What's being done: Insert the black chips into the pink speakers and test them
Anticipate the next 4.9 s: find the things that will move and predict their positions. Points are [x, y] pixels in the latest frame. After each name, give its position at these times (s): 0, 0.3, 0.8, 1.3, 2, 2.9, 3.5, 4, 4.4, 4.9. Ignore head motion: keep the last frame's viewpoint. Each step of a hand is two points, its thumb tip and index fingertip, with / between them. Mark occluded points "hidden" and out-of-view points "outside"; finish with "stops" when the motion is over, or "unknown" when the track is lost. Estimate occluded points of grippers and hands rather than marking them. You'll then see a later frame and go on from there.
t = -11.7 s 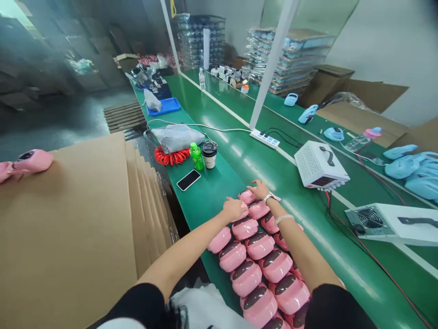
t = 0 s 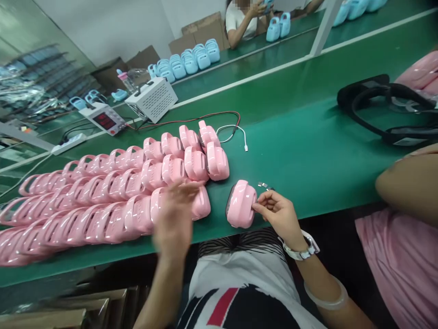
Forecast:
pink speaker: [217, 161] [217, 161] [217, 161] [217, 161] [217, 161] [233, 163] [242, 161] stops
small black chip: hidden hidden hidden hidden hidden hidden [266, 183] [250, 166] [252, 160] [254, 162]
left hand: [204, 187]/[209, 184] [239, 196]/[240, 182] [238, 195]/[238, 182] [238, 196]/[239, 184] [245, 200]/[243, 185] [240, 200]/[234, 173] [243, 199]/[223, 166] [246, 200]/[230, 165] [236, 155]/[238, 147] [242, 154]/[244, 146]
right hand: [250, 203]/[258, 204] [247, 203]/[256, 204] [244, 203]/[258, 203] [248, 206]/[257, 201] [252, 209]/[263, 205] [221, 148]/[233, 165] [265, 185]/[265, 186] [248, 166]/[253, 166] [249, 160]/[259, 158] [251, 164]/[257, 156]

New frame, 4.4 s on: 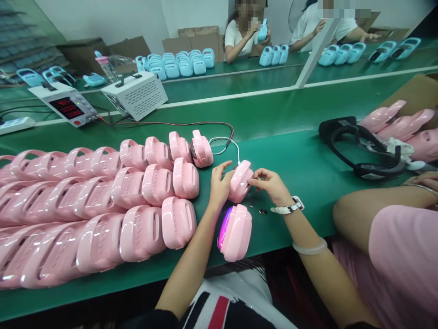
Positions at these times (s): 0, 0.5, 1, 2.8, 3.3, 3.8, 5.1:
pink speaker: [240, 181] [238, 182] [240, 182] [245, 184] [235, 188] [235, 186] [233, 183]
pink speaker: [201, 148] [201, 148] [201, 148] [201, 148] [198, 154] [261, 147] [259, 176]
small black chip: hidden hidden hidden [264, 216] hidden hidden [274, 184]
left hand: [232, 173]/[234, 165] [239, 174]/[241, 165] [240, 171]/[242, 165] [245, 181]/[249, 170] [239, 180]/[240, 174] [241, 164]/[238, 165] [261, 173]/[271, 164]
right hand: [246, 181]/[254, 180] [248, 185]/[252, 177] [250, 185]/[254, 178] [265, 214]/[270, 216] [180, 136]/[187, 142] [298, 151]/[291, 149] [275, 181]/[275, 184]

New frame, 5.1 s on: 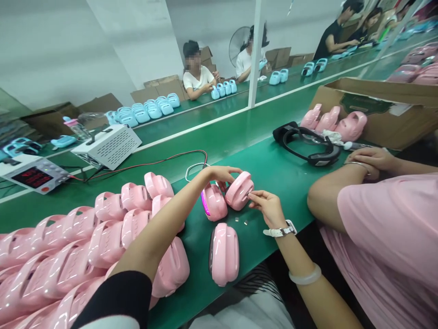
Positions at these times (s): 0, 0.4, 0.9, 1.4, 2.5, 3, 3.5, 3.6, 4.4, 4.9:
pink speaker: [224, 253] [224, 253] [224, 253] [224, 253] [224, 253] [228, 254] [266, 207] [267, 204] [274, 199] [274, 199]
pink speaker: [172, 266] [172, 266] [172, 266] [172, 266] [172, 266] [172, 266] [170, 266] [170, 266] [168, 267] [206, 262]
small black chip: hidden hidden hidden hidden [246, 226] [259, 211] [274, 192] [274, 192] [182, 256] [211, 261]
right hand: [246, 193]/[250, 195] [245, 194]/[255, 196] [248, 195]/[252, 196] [247, 195]/[254, 197] [241, 227]/[247, 229] [250, 272]/[256, 267] [269, 191]/[274, 192] [271, 195]/[274, 194] [178, 262]/[183, 257] [206, 264]/[213, 263]

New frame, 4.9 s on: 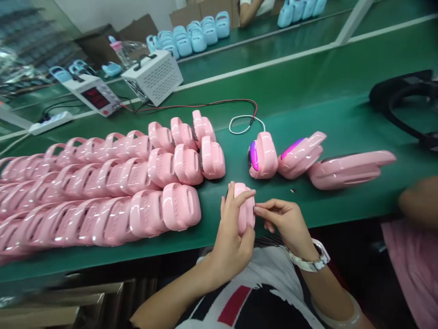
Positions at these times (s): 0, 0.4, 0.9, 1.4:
left hand: [244, 226]/[254, 194] [236, 197]/[236, 181] [242, 199]/[242, 183] [242, 201]/[243, 185]
right hand: [251, 209]/[255, 210] [254, 212]/[256, 213] [255, 213]/[259, 212] [260, 212]/[262, 199]

